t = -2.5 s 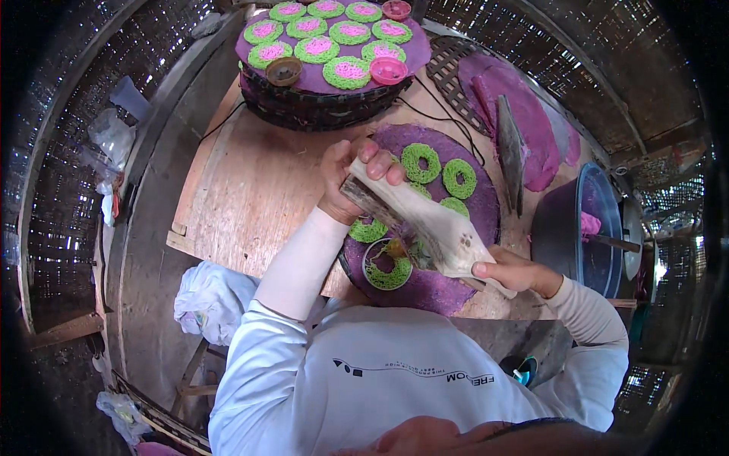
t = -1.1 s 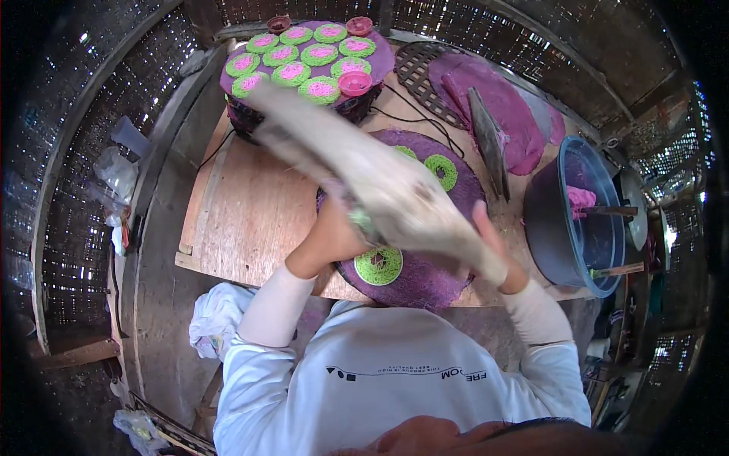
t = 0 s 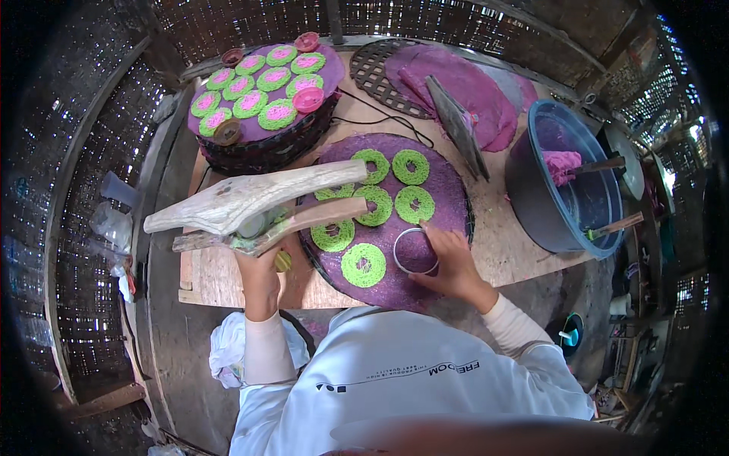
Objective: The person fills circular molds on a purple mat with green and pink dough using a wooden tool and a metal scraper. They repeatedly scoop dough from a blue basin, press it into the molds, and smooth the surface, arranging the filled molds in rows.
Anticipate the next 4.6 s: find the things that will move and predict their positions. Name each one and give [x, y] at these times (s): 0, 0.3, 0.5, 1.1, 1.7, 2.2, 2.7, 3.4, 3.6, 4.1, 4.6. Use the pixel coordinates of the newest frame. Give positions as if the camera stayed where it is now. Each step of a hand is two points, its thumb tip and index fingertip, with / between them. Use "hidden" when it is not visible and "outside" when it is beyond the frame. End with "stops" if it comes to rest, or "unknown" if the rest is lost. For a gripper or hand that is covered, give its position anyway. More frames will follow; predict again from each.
pale wooden press handle with white plunger: [245, 196] [290, 190] [381, 183] [436, 204] [429, 222] [420, 209] [426, 219] [311, 180] [285, 192] [284, 192] [286, 186]
wooden press barrel with brass nozzle: [260, 236] [293, 230] [362, 219] [419, 226] [411, 236] [398, 222] [408, 234] [313, 221] [295, 229] [294, 228] [294, 222]
left hand: [280, 235]/[264, 219] [328, 234]/[315, 210] [401, 230]/[388, 181] [323, 138]/[352, 147] [339, 159]/[349, 179] [328, 148]/[335, 173] [330, 152]/[356, 160] [343, 212]/[326, 185] [316, 221]/[299, 197] [311, 218]/[295, 197] [319, 217]/[300, 192]
right hand: [416, 278]/[425, 223] [427, 244]/[444, 199] [467, 243]/[439, 212] [477, 223]/[467, 255] [464, 229]/[472, 264] [451, 226]/[487, 247] [465, 232]/[489, 260] [408, 239]/[406, 219] [414, 249]/[408, 234] [408, 240]/[398, 233] [417, 244]/[415, 220]

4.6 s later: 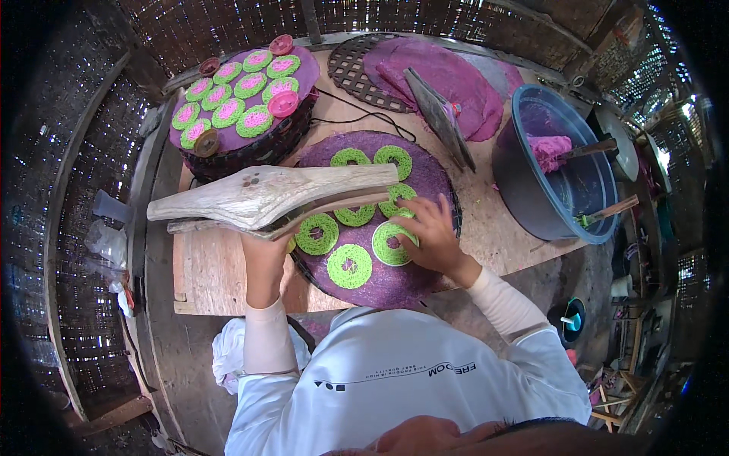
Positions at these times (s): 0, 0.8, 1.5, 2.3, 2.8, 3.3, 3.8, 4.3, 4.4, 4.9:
pale wooden press handle with white plunger: [264, 194] [251, 206] [228, 230] [218, 324] [249, 293] [384, 232] [384, 259] [397, 257] [400, 254] [389, 257]
wooden press barrel with brass nozzle: [276, 229] [261, 241] [245, 260] [246, 340] [266, 323] [377, 268] [374, 282] [379, 278] [381, 274] [348, 271]
white ring mold: [394, 243] [404, 242] [393, 281] stops
left hand: [300, 223]/[279, 199] [287, 234]/[265, 208] [266, 247]/[241, 230] [255, 319]/[235, 316] [285, 294]/[255, 280] [259, 249]/[260, 171] [273, 242]/[289, 263] [294, 240]/[307, 260] [298, 235]/[310, 257] [266, 235]/[301, 227]
right hand: [402, 242]/[399, 218] [400, 274]/[422, 217] [406, 271]/[416, 222] [356, 136]/[357, 133] [342, 120]/[340, 117] [450, 252]/[451, 261] [422, 256]/[450, 271] [432, 256]/[475, 263] [434, 252]/[478, 253] [424, 261]/[455, 254]

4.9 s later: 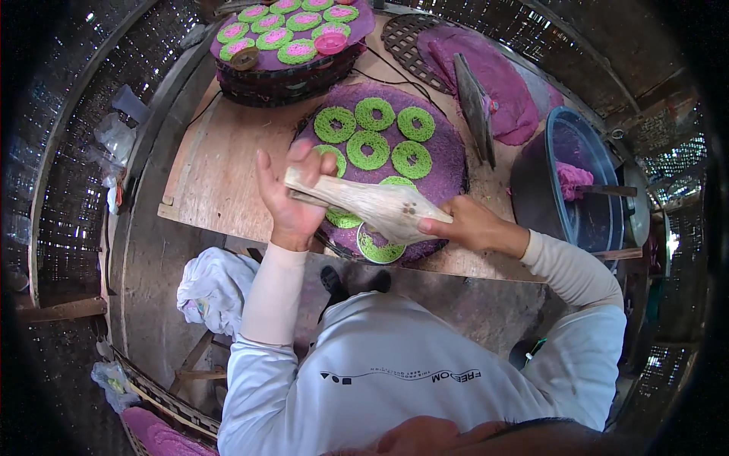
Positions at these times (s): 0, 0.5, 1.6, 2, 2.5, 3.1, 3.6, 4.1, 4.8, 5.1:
pale wooden press handle with white plunger: [387, 209] [415, 194] [433, 206] [627, 258] [618, 175] [570, 175] [573, 171] [565, 174] [593, 163] [594, 171]
wooden press barrel with brass nozzle: [342, 210] [381, 196] [359, 206] [368, 208] [590, 182] [554, 210] [565, 210] [560, 216] [591, 197] [586, 202]
wooden spatula with green dough on it: [615, 254] [615, 254] [615, 254] [615, 254] [615, 254] [614, 257] [611, 251] [597, 263] [618, 275] [618, 252]
left hand: [273, 146]/[311, 148] [384, 217]/[384, 212] [382, 218]/[408, 180] [382, 250]/[400, 216] [608, 185]/[598, 136] [566, 163]/[560, 160] [568, 166]/[570, 184] [566, 173]/[555, 165] [590, 201]/[599, 189] [591, 205]/[599, 196]
right hand: [421, 227]/[453, 236] [446, 224]/[458, 233] [417, 112]/[444, 45] [640, 236]/[657, 219] [591, 216]/[589, 206] [601, 267]/[602, 267] [607, 257]/[608, 260] [596, 269]/[595, 269] [634, 282]/[634, 277] [637, 267]/[638, 259]

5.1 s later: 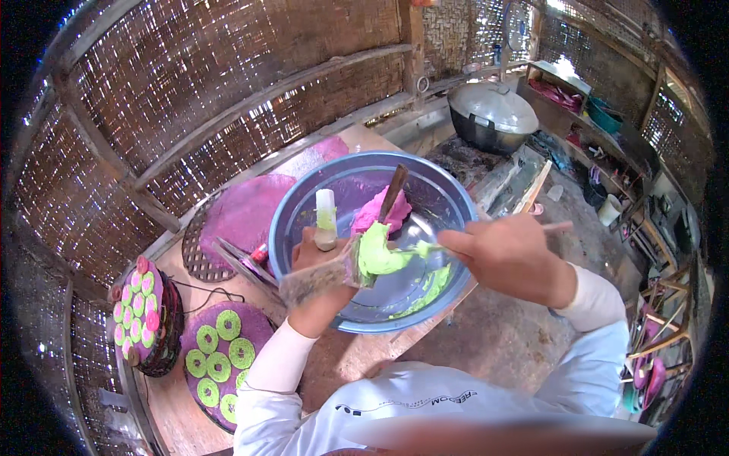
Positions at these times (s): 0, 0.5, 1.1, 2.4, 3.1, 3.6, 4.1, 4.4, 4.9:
pale wooden press handle with white plunger: [326, 236] [315, 208] [279, 204] [201, 402] [191, 406] [192, 394] [231, 398] [227, 404] [233, 402]
wooden press barrel with brass nozzle: [347, 268] [330, 227] [301, 218] [184, 414] [220, 408] [193, 409] [225, 407] [222, 414] [230, 414]
wooden spatula with green dough on it: [450, 245] [426, 261] [402, 273] [415, 226] stops
left hand: [361, 258]/[357, 244] [347, 233]/[336, 215] [328, 224]/[308, 212] [210, 422]/[192, 404] [242, 423]/[226, 398] [135, 388]/[138, 359] [170, 371]/[180, 384] [168, 376]/[177, 389] [169, 373]/[178, 367]
right hand: [464, 253]/[455, 244] [462, 282]/[452, 258] [429, 279]/[423, 262] [207, 429]/[192, 380] [215, 441]/[193, 392] [232, 403]/[261, 403] [263, 408]/[297, 404] [255, 416]/[288, 414] [264, 413]/[300, 414]

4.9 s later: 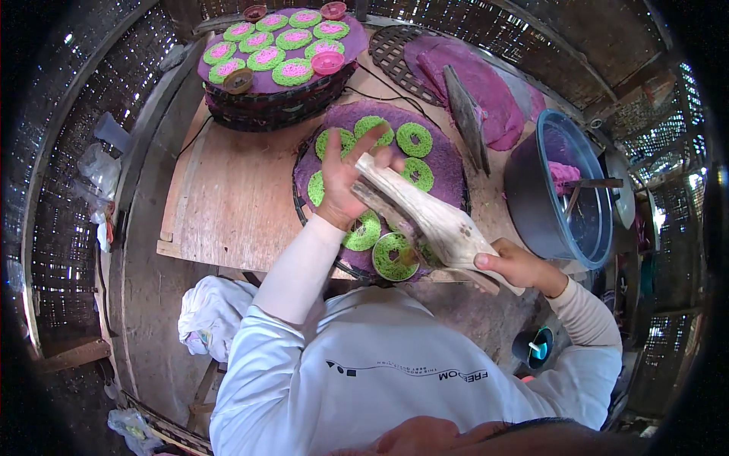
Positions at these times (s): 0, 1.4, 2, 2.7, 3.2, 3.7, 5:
pale wooden press handle with white plunger: [444, 228] [209, 167] [279, 155] [498, 125] [495, 120] [521, 215] [480, 201]
wooden press barrel with brass nozzle: [412, 239] [226, 203] [291, 193] [478, 123] [473, 116] [500, 203] [457, 183]
white ring mold: [395, 258] [405, 236] [444, 204] [410, 242] stops
round woven tray with purple mat and green dough rings: [382, 192] [382, 192] [382, 192] [382, 192] [387, 191] [388, 191] [401, 189]
left hand: [340, 133]/[377, 136] [249, 208]/[239, 195] [305, 202]/[291, 176] [297, 202]/[267, 180] [291, 211]/[282, 213] [324, 130]/[308, 123] [395, 228]/[396, 177]
right hand: [476, 260]/[474, 279] [414, 265]/[418, 200] [449, 203]/[469, 158] [482, 178]/[477, 160] [474, 162]/[467, 158] [477, 249]/[479, 230] [474, 271]/[477, 229]

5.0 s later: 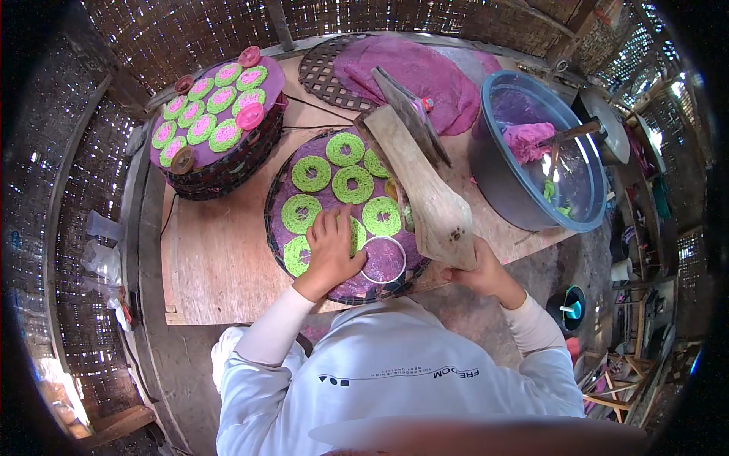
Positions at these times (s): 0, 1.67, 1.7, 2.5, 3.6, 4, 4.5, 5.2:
pale wooden press handle with white plunger: [433, 205] [400, 232] [401, 231] [391, 236] [262, 220] [260, 212] [297, 196] [447, 189]
wooden press barrel with brass nozzle: [403, 194] [381, 250] [381, 248] [369, 250] [278, 249] [277, 240] [301, 227] [429, 204]
white ring mold: [383, 260] [383, 260] [383, 260] [383, 260] [382, 261] [428, 224] [422, 228] [427, 226]
left hand: [363, 252]/[346, 204] [305, 184]/[314, 205] [304, 182]/[312, 204] [292, 180]/[314, 186] [290, 241]/[275, 224] [287, 231]/[274, 214] [324, 225]/[308, 204] [344, 112]/[363, 125]
right hand: [444, 279]/[439, 233] [437, 235]/[468, 259] [436, 235]/[470, 257] [430, 243]/[469, 264] [395, 282]/[363, 237] [426, 248]/[427, 189] [420, 240]/[432, 193] [477, 207]/[478, 239]

